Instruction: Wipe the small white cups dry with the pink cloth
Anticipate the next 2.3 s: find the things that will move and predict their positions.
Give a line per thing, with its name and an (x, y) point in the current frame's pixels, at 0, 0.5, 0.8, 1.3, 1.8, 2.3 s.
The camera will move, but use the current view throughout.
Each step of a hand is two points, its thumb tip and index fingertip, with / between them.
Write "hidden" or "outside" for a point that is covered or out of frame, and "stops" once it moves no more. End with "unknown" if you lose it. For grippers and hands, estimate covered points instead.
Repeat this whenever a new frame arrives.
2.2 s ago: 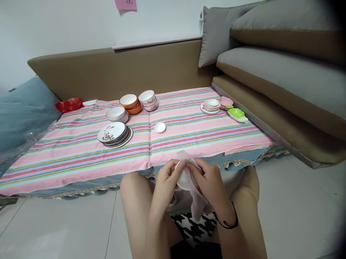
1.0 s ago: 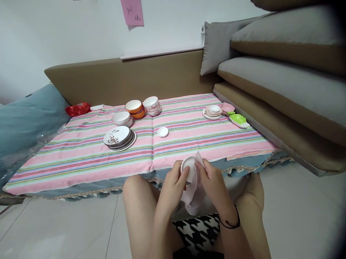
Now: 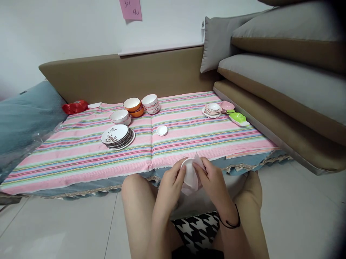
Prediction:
pink cloth: (192, 176) (201, 191) (193, 178) (196, 192) (198, 191) (192, 177)
left hand: (186, 165)/(193, 159) (188, 167)/(190, 158) (185, 166)/(189, 174) (186, 166)/(187, 166) (201, 181)/(190, 171) (183, 168)/(185, 170)
right hand: (195, 164)/(197, 170) (200, 162)/(202, 171) (194, 166)/(201, 177) (197, 163)/(201, 172) (194, 166)/(200, 176) (196, 164)/(195, 161)

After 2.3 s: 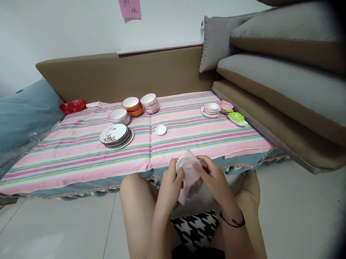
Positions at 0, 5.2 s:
small white cup: (184, 169) (175, 170)
left hand: (182, 168)/(184, 169) (177, 166)/(179, 161)
right hand: (195, 164)/(193, 160) (206, 167)/(203, 162)

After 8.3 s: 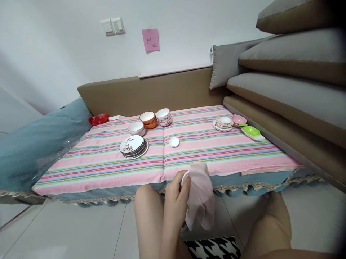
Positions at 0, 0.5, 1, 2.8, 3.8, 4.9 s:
small white cup: (187, 181) (187, 180) (183, 182) (203, 180) (205, 173) (207, 209)
pink cloth: (200, 196) (200, 195) (199, 200) (211, 194) (209, 193) (219, 183)
left hand: (191, 179)/(195, 181) (191, 178)/(194, 182) (186, 181)/(187, 175) unknown

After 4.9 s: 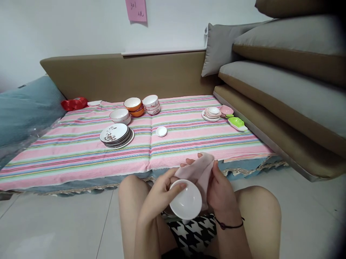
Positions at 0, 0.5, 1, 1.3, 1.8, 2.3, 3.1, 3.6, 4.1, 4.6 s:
small white cup: (186, 199) (173, 178) (163, 182) (171, 188) (169, 181) (172, 182) hidden hidden hidden (194, 176)
pink cloth: (200, 173) (175, 160) (197, 192) (207, 185) (175, 177) (183, 188) (188, 191) (190, 186) (191, 183) (193, 185)
left hand: (186, 182)/(185, 170) (171, 167)/(171, 165) (162, 171)/(163, 172) (170, 175)/(168, 183) (171, 170)/(166, 176) (175, 171)/(169, 174) (184, 172)/(179, 172) (175, 172)/(176, 172) (188, 175)/(191, 165) (173, 173)/(177, 165)
right hand: (215, 159)/(194, 156) (184, 170)/(185, 160) (194, 177)/(201, 184) (206, 167)/(201, 166) (183, 175)/(177, 176) (181, 173)/(182, 179) (188, 174)/(180, 157) (190, 172)/(189, 161) (191, 170)/(193, 166) (193, 167)/(197, 164)

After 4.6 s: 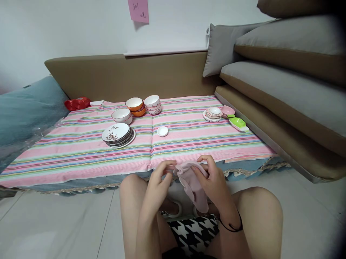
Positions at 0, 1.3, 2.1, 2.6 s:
left hand: (173, 172)/(178, 164) (180, 168)/(173, 171) (179, 171)/(178, 164) (189, 170)/(192, 166)
right hand: (194, 167)/(197, 163) (197, 163)/(201, 162) stops

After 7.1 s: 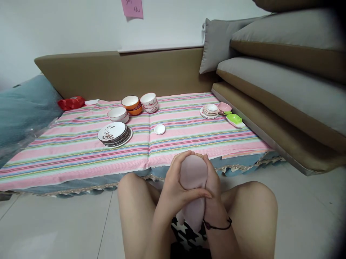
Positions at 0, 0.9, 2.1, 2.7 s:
small white cup: (194, 173) (170, 166) (183, 173) (184, 170)
pink cloth: (193, 186) (176, 178) (183, 173) (184, 170)
left hand: (213, 194)/(192, 153) (186, 177)/(158, 149) (188, 170)/(177, 157) (188, 171)/(180, 155)
right hand: (204, 153)/(194, 158) (181, 169)/(179, 163) (168, 190)/(184, 148) (173, 174)/(187, 149)

